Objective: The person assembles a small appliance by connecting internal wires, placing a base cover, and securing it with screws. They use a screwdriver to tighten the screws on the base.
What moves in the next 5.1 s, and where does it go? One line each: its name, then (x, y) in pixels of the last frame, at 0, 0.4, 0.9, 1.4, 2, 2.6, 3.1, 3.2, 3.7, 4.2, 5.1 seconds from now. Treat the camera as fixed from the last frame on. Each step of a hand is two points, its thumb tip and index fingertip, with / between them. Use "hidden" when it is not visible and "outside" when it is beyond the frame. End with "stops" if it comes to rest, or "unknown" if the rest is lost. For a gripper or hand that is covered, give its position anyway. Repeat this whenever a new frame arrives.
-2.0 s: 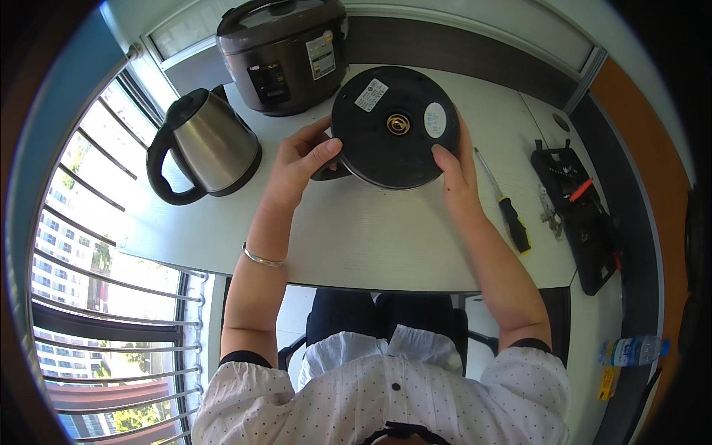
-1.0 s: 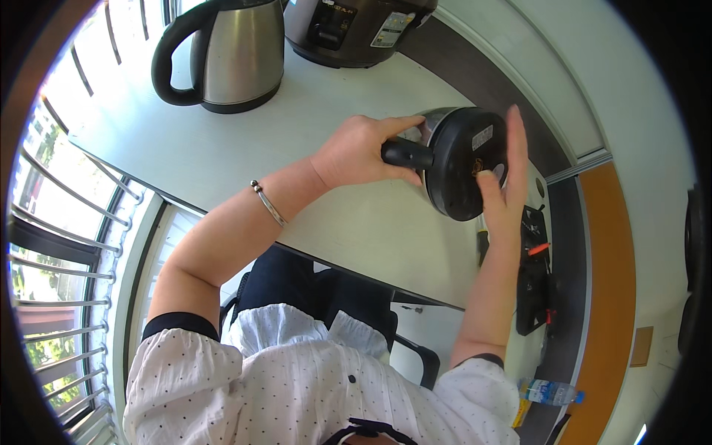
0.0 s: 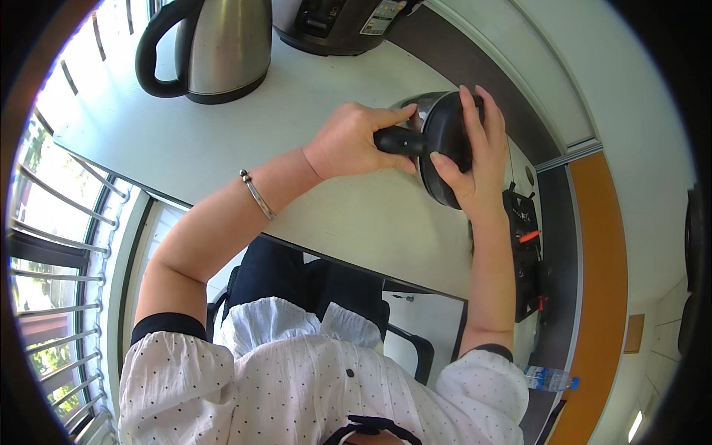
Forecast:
steel kettle with black base cover: (442, 147) (442, 152) (439, 173) (424, 181) (419, 178) (411, 183) (388, 179) (387, 177) (361, 144) (374, 129) (424, 183)
left hand: (407, 170)/(415, 108) (411, 172)/(421, 113) (390, 188)/(423, 134) (379, 225)/(399, 130) (380, 214)/(393, 127) (359, 216)/(378, 129) (326, 220)/(343, 132) (323, 217)/(338, 134) (289, 176)/(315, 131) (297, 169)/(322, 132) (387, 237)/(379, 189)
right hand: (426, 157)/(461, 93) (434, 157)/(472, 101) (453, 187)/(477, 156) (431, 198)/(469, 168) (423, 201)/(471, 174) (461, 201)/(462, 169) (404, 205)/(441, 179) (399, 208)/(448, 175) (356, 231)/(441, 166) (343, 221)/(458, 164) (405, 231)/(456, 197)

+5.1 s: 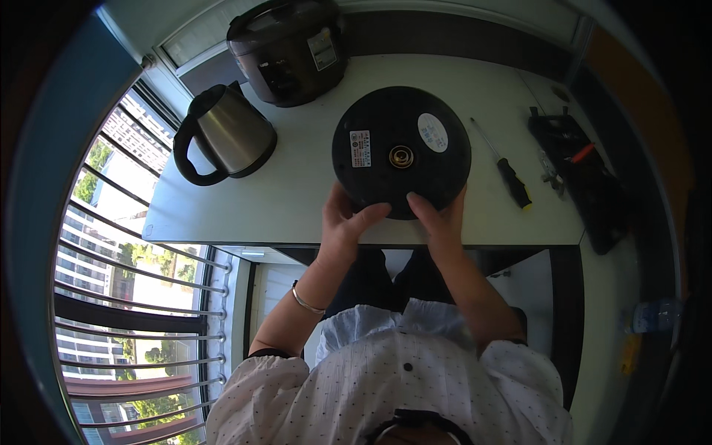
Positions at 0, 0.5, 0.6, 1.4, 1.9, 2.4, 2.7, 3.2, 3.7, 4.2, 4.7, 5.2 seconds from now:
steel kettle with black base cover: (402, 152) (416, 159) (416, 160) (412, 176) (405, 175) (404, 172) (407, 173) (402, 168) (402, 168) (402, 169) (406, 170) (412, 169)
left hand: (383, 208)/(369, 176) (393, 214)/(375, 173) (394, 213)/(374, 169) (386, 216)/(356, 152) (373, 207)/(359, 161) (352, 186)/(355, 169) (348, 182)/(356, 164) (349, 180)/(353, 166) (354, 180)/(354, 166) (353, 181)/(354, 170) (367, 183)/(355, 144) (369, 186)/(359, 136)
right hand: (406, 199)/(452, 149) (415, 203)/(443, 169) (416, 202)/(443, 169) (459, 167)/(458, 132) (450, 161)/(448, 128) (451, 157)/(448, 126) (456, 160)/(450, 127) (447, 147)/(438, 117) (441, 145)/(434, 115) (439, 142)/(429, 109) (444, 141)/(431, 111) (440, 145)/(438, 110)

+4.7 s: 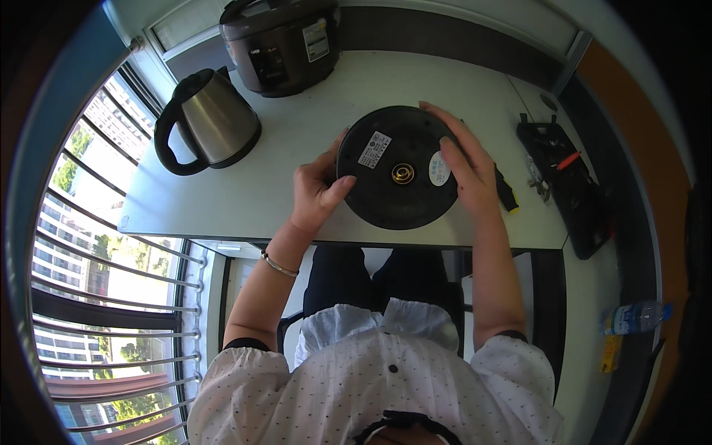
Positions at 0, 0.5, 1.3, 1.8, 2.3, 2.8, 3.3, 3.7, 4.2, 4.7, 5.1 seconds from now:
steel kettle with black base cover: (399, 168) (405, 167) (406, 167) (408, 160) (403, 154) (404, 156) (402, 157) (403, 161) (408, 163) (402, 154) (400, 149)
left hand: (357, 180)/(346, 139) (360, 182)/(350, 130) (363, 192)/(353, 132) (362, 178)/(352, 127) (352, 171)/(348, 132) (350, 172)/(347, 135) (349, 175)/(349, 135) (349, 180)/(347, 136) (360, 182)/(350, 131) (356, 169)/(351, 124) (356, 161)/(349, 122)
right hand: (442, 142)/(430, 110) (437, 145)/(437, 110) (443, 138)/(435, 107) (446, 122)/(434, 98) (438, 115)/(425, 94) (440, 118)/(424, 97) (440, 120)/(423, 101) (440, 122)/(427, 102) (448, 126)/(432, 105) (443, 117)/(428, 97) (439, 108)/(425, 92)

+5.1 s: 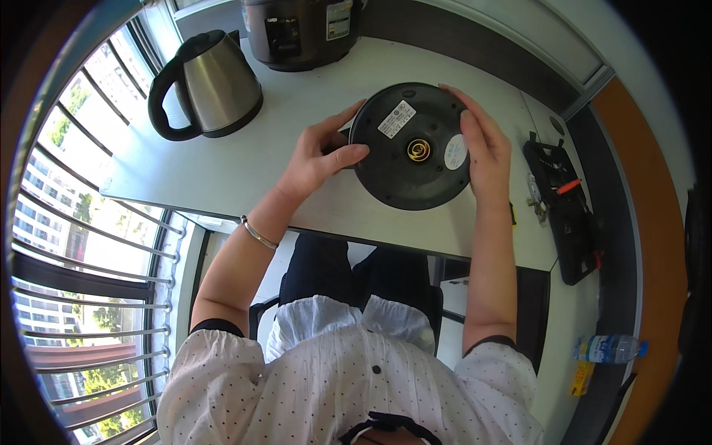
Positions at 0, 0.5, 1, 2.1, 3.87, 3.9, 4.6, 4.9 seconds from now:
left hand: (364, 151)/(361, 108) (363, 145)/(359, 106) (363, 137)/(360, 105) (364, 169)/(358, 109) (361, 169)/(353, 112) (363, 170)/(354, 112) (370, 173)/(352, 115) (371, 167)/(355, 113)
right hand: (463, 112)/(450, 92) (463, 112)/(464, 87) (442, 141)/(477, 113) (436, 164)/(483, 123) (453, 154)/(467, 122) (454, 153)/(466, 123) (459, 135)/(457, 112) (459, 132)/(455, 109)

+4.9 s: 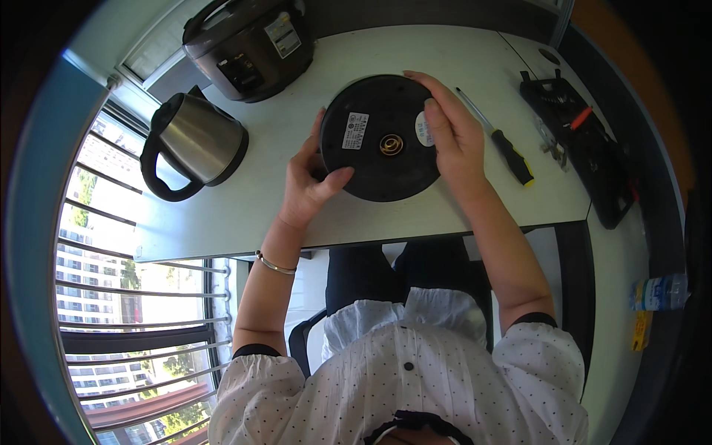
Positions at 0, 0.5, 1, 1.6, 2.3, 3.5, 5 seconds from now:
steel kettle with black base cover: (385, 138) (384, 134) (384, 125) (376, 114) (374, 121) (385, 122) (375, 111)
left hand: (353, 171)/(327, 120) (350, 165)/(326, 115) (349, 152)/(325, 109) (338, 137)/(323, 101) (335, 145)/(322, 109) (354, 153)/(324, 102) (342, 135)/(313, 97)
right hand: (427, 103)/(414, 80) (426, 97)/(413, 75) (426, 85)/(410, 65) (429, 71)/(403, 55) (426, 76)/(400, 62) (436, 78)/(413, 64) (530, 98)/(529, 90)

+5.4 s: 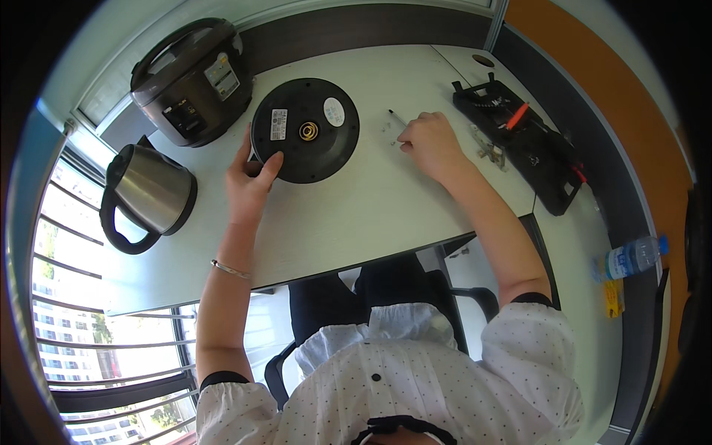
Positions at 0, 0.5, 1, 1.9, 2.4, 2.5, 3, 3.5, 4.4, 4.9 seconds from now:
steel kettle with black base cover: (305, 130) (306, 132) (308, 132) (317, 137) stops
small silver screw: hidden hidden (420, 124) (319, 116) (326, 114) (326, 114) (325, 114) (325, 115) stops
left hand: (279, 156)/(252, 131) (282, 159)/(253, 133) (282, 161)/(254, 134) (290, 167)/(260, 131) stops
right hand: (408, 143)/(405, 144) (407, 143)/(403, 144) (400, 123)/(398, 117) (325, 119)/(324, 112) (329, 120)/(327, 110) (328, 121)/(327, 109) (327, 119)/(329, 109) (328, 118)/(331, 114) stops

